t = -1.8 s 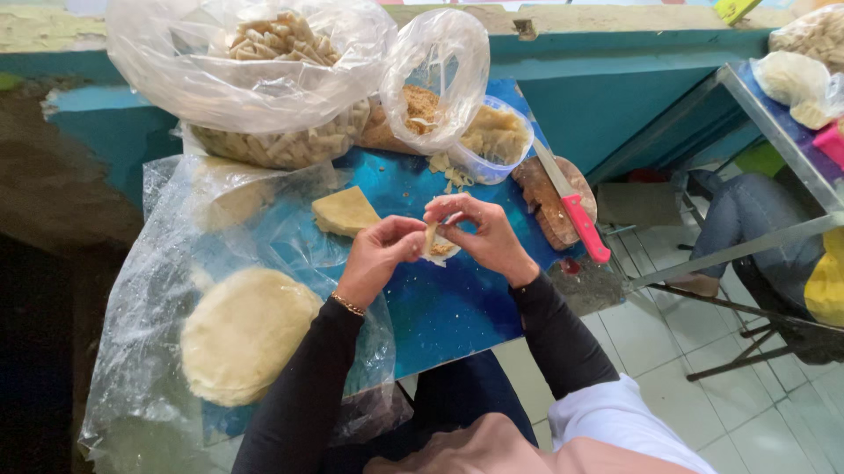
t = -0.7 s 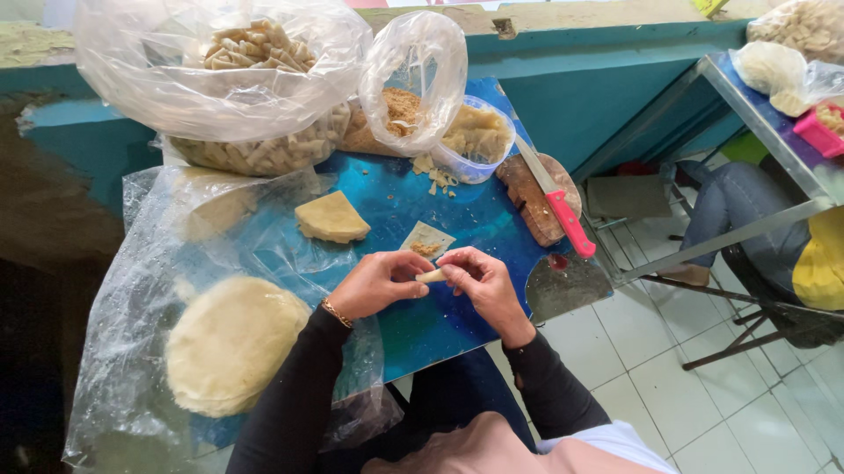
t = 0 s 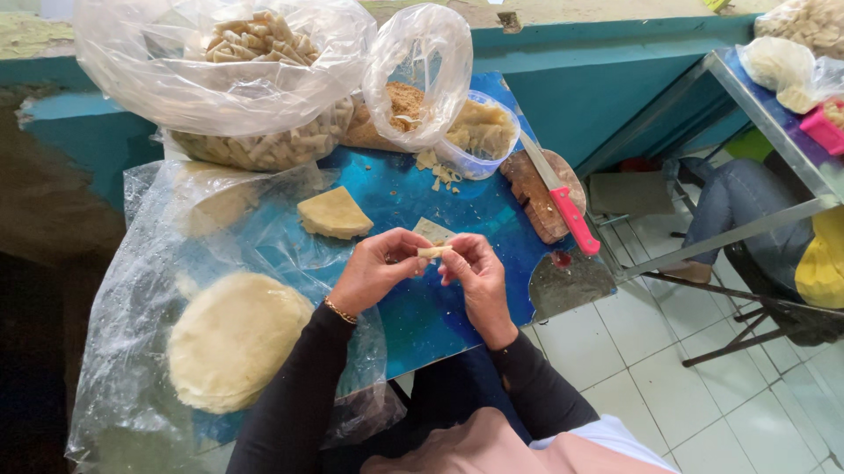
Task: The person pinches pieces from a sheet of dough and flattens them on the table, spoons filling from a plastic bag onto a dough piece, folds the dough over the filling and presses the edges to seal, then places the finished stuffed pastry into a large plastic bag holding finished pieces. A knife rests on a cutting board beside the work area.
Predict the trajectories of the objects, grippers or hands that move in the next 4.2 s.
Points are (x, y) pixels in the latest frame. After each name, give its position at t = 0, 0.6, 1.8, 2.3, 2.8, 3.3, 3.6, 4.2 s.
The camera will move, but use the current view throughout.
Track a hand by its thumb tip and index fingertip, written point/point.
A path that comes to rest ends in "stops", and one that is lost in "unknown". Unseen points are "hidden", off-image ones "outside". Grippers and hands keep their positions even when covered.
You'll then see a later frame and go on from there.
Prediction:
small rolled pastry: (434, 252) (427, 237) (399, 219) (392, 218) (397, 221) (407, 221) (419, 235) (441, 294)
left hand: (424, 260)/(428, 248) (425, 251)/(427, 233) (390, 221)/(401, 212) (385, 220)/(391, 212) (386, 225)/(396, 217) (389, 225)/(400, 213) (398, 234)/(407, 229) (433, 280)/(432, 277)
right hand: (449, 253)/(451, 246) (437, 241)/(447, 225) (469, 176)/(478, 162) (465, 176)/(456, 163) (444, 217)/(396, 211) (418, 215)/(414, 193) (416, 239)/(421, 225) (448, 307)/(452, 298)

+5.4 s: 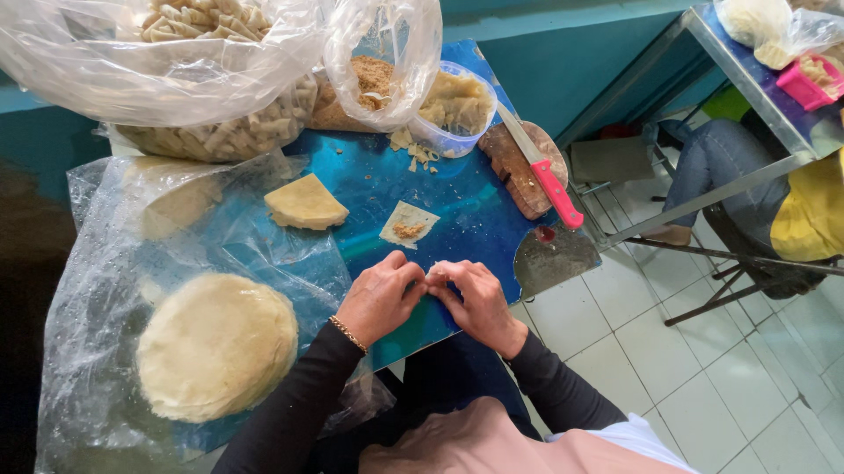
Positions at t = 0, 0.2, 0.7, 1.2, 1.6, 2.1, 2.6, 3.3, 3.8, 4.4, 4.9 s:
small rolled pastry: (430, 279) (432, 271) (408, 186) (321, 157) stops
left hand: (422, 287)/(416, 283) (423, 280)/(418, 275) (383, 241)/(380, 227) (390, 230)/(385, 232) (397, 224)/(390, 223) (406, 241)/(408, 233) (403, 237)/(400, 230) (399, 217)/(397, 212) (394, 209)/(388, 197) (400, 219)/(397, 217) (400, 218)/(396, 217)
right hand: (432, 286)/(434, 271) (437, 277)/(435, 258) (424, 185)/(420, 155) (422, 198)/(417, 185) (428, 216)/(437, 202) (427, 237)/(423, 206) (425, 237)/(425, 204) (406, 219)/(404, 202) (414, 234)/(415, 219) (408, 229)/(407, 211) (408, 221)/(408, 205)

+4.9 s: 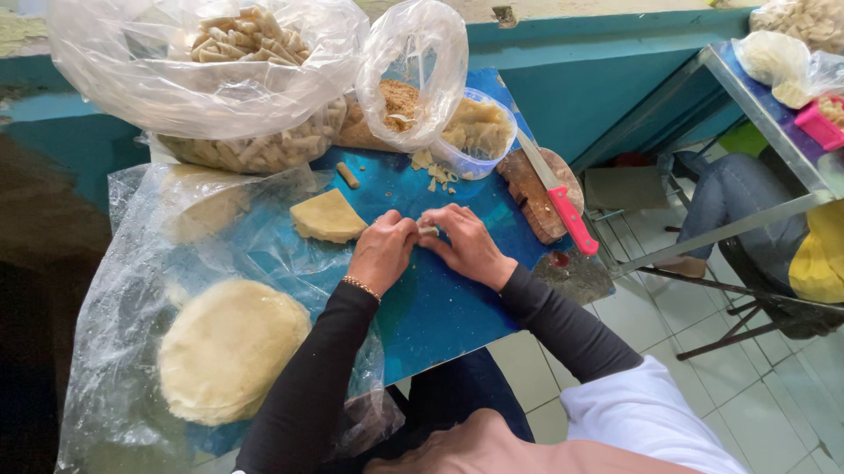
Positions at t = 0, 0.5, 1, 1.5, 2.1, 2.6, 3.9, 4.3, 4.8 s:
dough wrapper with filling: (426, 230) (420, 225) (413, 192) hidden hidden hidden hidden hidden hidden
small dough wrapper: hidden hidden hidden hidden hidden hidden (417, 213) (430, 298) (431, 302)
left hand: (416, 235)/(412, 234) (413, 228)/(413, 227) (376, 198)/(384, 187) (312, 174)/(305, 164) (329, 201)/(317, 191) (311, 201)/(309, 201) (331, 202)/(318, 178) (409, 305)/(406, 297) (408, 311)/(407, 302)
right hand: (424, 238)/(425, 223) (425, 234)/(425, 216) (417, 193)/(412, 164) (344, 110)/(354, 94) (361, 42)/(381, 14) (342, 227)/(340, 215) (432, 223)/(427, 217) (480, 229)/(474, 214) (468, 189)/(490, 155)

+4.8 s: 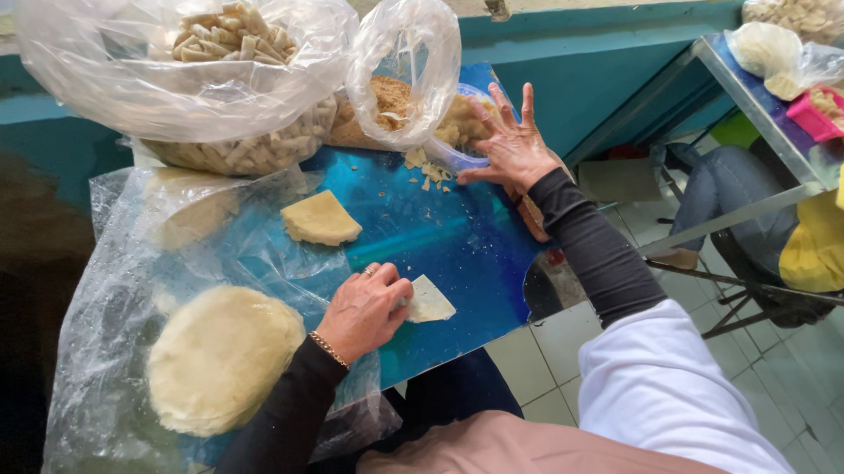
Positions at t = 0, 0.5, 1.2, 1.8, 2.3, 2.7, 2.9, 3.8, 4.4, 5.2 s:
small translucent plastic spoon: hidden hidden hidden hidden (395, 108) (407, 106) (413, 94) (409, 87) (434, 273) (436, 284)
left hand: (403, 311)/(402, 302) (405, 304)/(404, 295) (406, 303)/(404, 293) (407, 303)/(406, 294) (410, 307)/(409, 296) (410, 307)/(404, 301) (406, 295)/(399, 294) (403, 281)/(396, 281) (408, 292)/(414, 274) (412, 317)/(417, 304)
right hand: (462, 185)/(484, 151) (455, 279)/(435, 266) (451, 283)/(428, 280) (500, 193)/(484, 162) (398, 107)/(403, 100) (422, 78)/(418, 93) (452, 74)/(440, 94) (418, 67)/(418, 66) (454, 256)/(444, 258) (456, 274)/(445, 266)

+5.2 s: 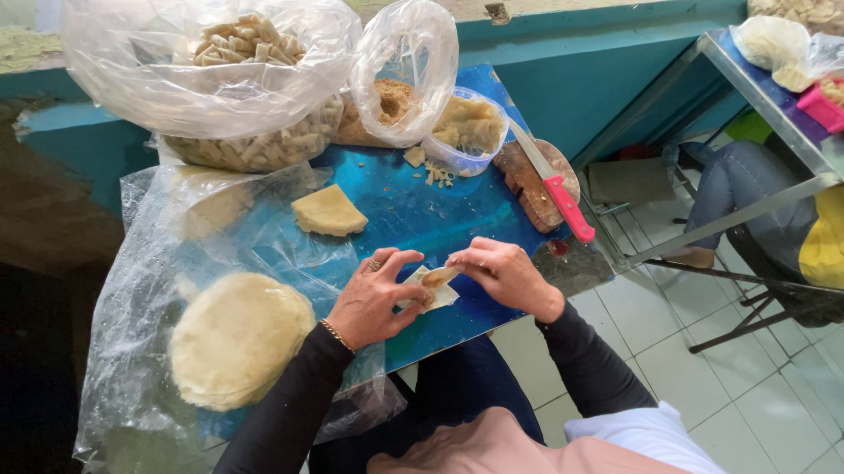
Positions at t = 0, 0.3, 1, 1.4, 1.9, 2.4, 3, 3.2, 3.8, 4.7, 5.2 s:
small dough wrapper: (433, 291) (432, 292) (430, 292) (424, 290) (424, 290) (421, 284) (422, 281) (422, 277) (427, 276) (421, 237) hidden
small translucent plastic spoon: (440, 276) (446, 195) (394, 112) stops
left hand: (419, 309)/(422, 297) (413, 307)/(410, 285) (404, 293)/(394, 282) (399, 292)/(392, 291) (421, 308)/(415, 289) (417, 307)/(413, 299) (419, 284)/(411, 279) (418, 295)/(414, 288) (420, 285)/(413, 280) (410, 239)/(412, 250) (416, 243)/(405, 255)
right hand: (461, 268)/(450, 260) (475, 186)/(465, 192) (430, 191)/(435, 193) (452, 292)/(457, 289) (431, 311)/(436, 288) (427, 301)/(427, 293) (427, 301)/(429, 287) (427, 283)/(430, 281) (428, 282)/(430, 275) (421, 239)/(418, 225) (312, 52)/(290, 9)

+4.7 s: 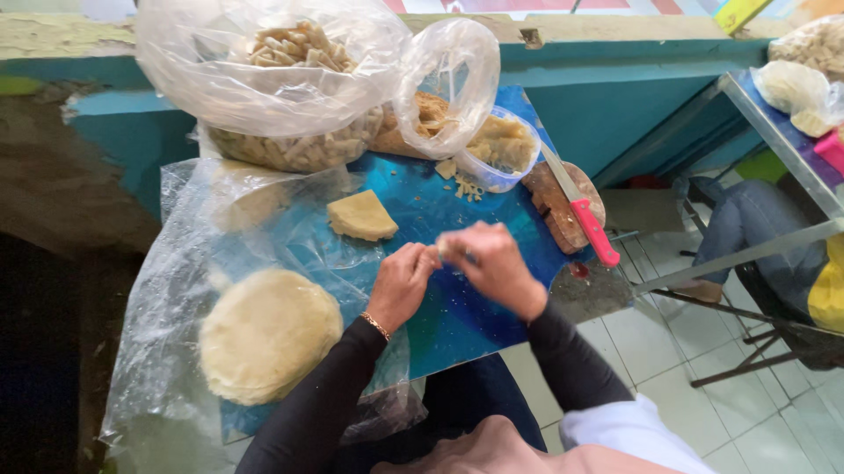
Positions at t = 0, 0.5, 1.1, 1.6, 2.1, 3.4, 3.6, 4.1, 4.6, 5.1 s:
small dough wrapper: hidden hidden (355, 203) (353, 204) (354, 205) (439, 276) (446, 282) stops
left hand: (432, 249)/(432, 260) (439, 253)/(427, 264) (304, 209)/(326, 217) (332, 211)/(334, 212) (351, 225)/(347, 218) (427, 291)/(426, 286) stops
right hand: (444, 250)/(442, 236) (363, 61)/(349, 19) (373, 211)/(369, 204) (368, 212)/(369, 207) (370, 213)/(369, 206) (454, 303)/(441, 282) (501, 201)/(505, 175) (485, 249)/(457, 238) (477, 259)/(440, 247) (511, 201)/(489, 192)

